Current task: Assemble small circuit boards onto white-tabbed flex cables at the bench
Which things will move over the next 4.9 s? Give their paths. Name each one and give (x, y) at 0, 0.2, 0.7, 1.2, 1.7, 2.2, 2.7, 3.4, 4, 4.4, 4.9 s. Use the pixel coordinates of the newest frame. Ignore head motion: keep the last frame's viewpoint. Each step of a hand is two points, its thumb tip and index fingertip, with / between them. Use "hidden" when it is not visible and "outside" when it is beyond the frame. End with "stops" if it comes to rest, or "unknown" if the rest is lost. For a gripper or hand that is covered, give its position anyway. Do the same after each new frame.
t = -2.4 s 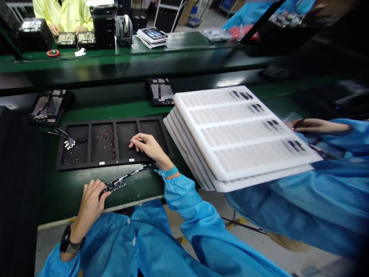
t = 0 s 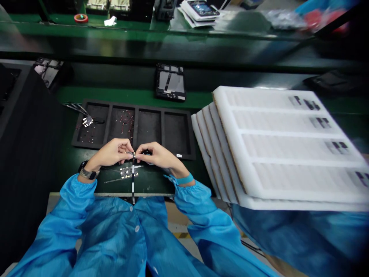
white-tabbed flex cable with small circuit board: (133, 175) (131, 176) (126, 177) (120, 179) (103, 164) (85, 162) (95, 124) (111, 125) (110, 122) (112, 122) (113, 122)
left hand: (135, 159)/(131, 154) (134, 158)/(130, 154) (133, 159)/(128, 155) (132, 161)/(127, 156) (113, 144)/(112, 139) (84, 135)/(84, 129) (88, 122)/(85, 112) (114, 131)/(109, 128) (119, 133)/(112, 131) (120, 133)/(113, 132) (122, 134)/(114, 132)
right hand: (134, 157)/(136, 159) (134, 156)/(135, 160) (130, 158)/(132, 160) (127, 159)/(131, 160) (128, 132)/(130, 134) (121, 123)/(118, 122) (118, 119)/(119, 118) (117, 136)/(117, 139) (120, 137)/(120, 141) stops

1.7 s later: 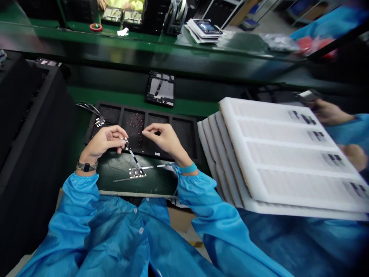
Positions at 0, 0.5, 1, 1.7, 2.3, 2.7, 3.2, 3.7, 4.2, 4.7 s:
white-tabbed flex cable with small circuit board: (134, 157) (117, 154) (120, 122) (135, 125) (134, 122) (135, 121) (137, 122) (138, 124) (131, 119) (115, 77)
left hand: (129, 143)/(126, 139) (104, 132)/(102, 127) (104, 121)/(101, 112) (129, 131)/(122, 128) (132, 133)/(125, 131) (133, 133)/(126, 132) (136, 135)/(127, 133) (137, 137)/(128, 135) (129, 123)/(123, 120) (117, 97)/(119, 98)
right hand: (140, 133)/(141, 135) (130, 125)/(128, 124) (130, 121)/(130, 120) (130, 136)/(130, 140) (132, 137)/(132, 142) (134, 139)/(133, 142) (134, 139)/(134, 143) (134, 140)/(134, 143) (148, 135)/(146, 132) (166, 130)/(164, 130)

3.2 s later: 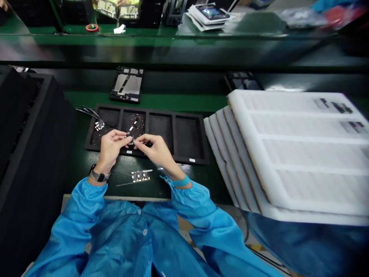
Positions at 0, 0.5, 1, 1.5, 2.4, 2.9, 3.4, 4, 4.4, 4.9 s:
white-tabbed flex cable with small circuit board: (133, 127) (134, 129) (127, 124) (111, 79) (87, 85) stops
white-tabbed flex cable with small circuit board: hidden hidden (151, 170) (151, 170) (152, 178) (157, 181) (137, 158) (151, 163) (147, 165) (143, 167)
left hand: (135, 138)/(127, 136) (137, 141)/(127, 138) (127, 126)/(121, 123) (116, 99)/(118, 99) (135, 182)/(137, 184) (136, 188)/(134, 189) (127, 163)/(128, 164) (146, 151)/(147, 147) stops
right hand: (134, 142)/(134, 146) (134, 144)/(135, 146) (148, 137)/(146, 134) (167, 131)/(166, 131) (162, 137)/(163, 136) (160, 139)/(160, 138) (159, 137)/(159, 141) (155, 142)/(154, 144) (149, 150)/(149, 153) (147, 152)/(148, 156)

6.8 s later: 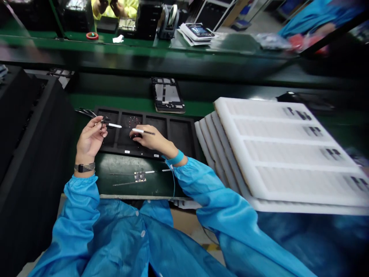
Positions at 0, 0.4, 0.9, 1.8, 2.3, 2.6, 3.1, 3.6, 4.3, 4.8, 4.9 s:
white-tabbed flex cable with small circuit board: (125, 128) (121, 127) (121, 128) (133, 137) (134, 136) (135, 137) (135, 136) (116, 94) (119, 89) stops
left hand: (104, 124)/(101, 117) (102, 124)/(99, 118) (102, 123)/(99, 119) (131, 137)/(125, 133) (136, 140)/(128, 137) (137, 141)/(129, 137) (138, 142)/(129, 138) (116, 98)/(117, 90) (133, 121)/(134, 119) (135, 178)/(138, 174) (135, 179)/(139, 176)
right hand: (135, 137)/(130, 136) (129, 132)/(129, 133) (132, 135)/(132, 136) (131, 141)/(132, 145) (133, 143)/(134, 147) (133, 143)/(134, 147) (134, 144)/(135, 146) (157, 137)/(152, 132) (167, 129)/(163, 134) (159, 132)/(157, 136) (159, 132)/(157, 136)

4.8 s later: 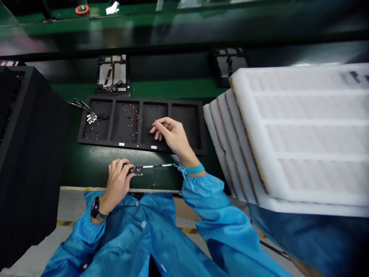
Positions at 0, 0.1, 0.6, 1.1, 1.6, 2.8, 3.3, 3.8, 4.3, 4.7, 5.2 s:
white-tabbed flex cable with small circuit board: (151, 166) (151, 168) (151, 169) (151, 164) (139, 149) (142, 146) (135, 156) (139, 150) (139, 149) (139, 151) (109, 142)
white-tabbed flex cable with small circuit board: (153, 167) (154, 168) (154, 169) (154, 165) (147, 151) (149, 170) stops
left hand: (131, 171)/(135, 167) (131, 172)/(135, 169) (134, 173)/(136, 171) (132, 172)/(132, 174) (128, 158)/(127, 153) (128, 159)/(126, 155) (130, 148)/(130, 142) (139, 145)/(138, 143) (139, 145)/(137, 143) (140, 147)/(137, 145) (93, 119)/(89, 113)
right hand: (153, 121)/(153, 125) (154, 121)/(154, 126) (153, 121)/(153, 126) (151, 123)/(151, 128) (151, 124)/(149, 127) (155, 122)/(154, 125) (147, 143)/(147, 145) (139, 146)/(140, 150) (136, 147)/(137, 149) (135, 149)/(137, 150) (132, 126)/(131, 125)

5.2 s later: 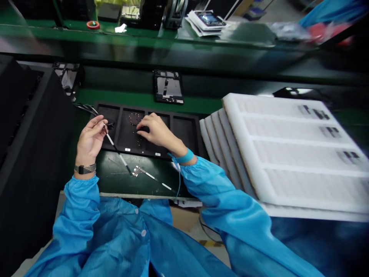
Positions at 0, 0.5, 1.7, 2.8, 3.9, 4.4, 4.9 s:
white-tabbed flex cable with small circuit board: (114, 146) (115, 134) (108, 119) (125, 125) (130, 125) (131, 128) (132, 128)
left hand: (104, 123)/(100, 117) (107, 126)/(106, 122) (96, 119)/(95, 118) (126, 133)/(121, 130) (132, 137)/(125, 134) (134, 139)/(126, 136) (135, 140)/(127, 137)
right hand: (137, 133)/(137, 132) (134, 133)/(131, 129) (129, 129)/(131, 127) (131, 140)/(133, 142) stops

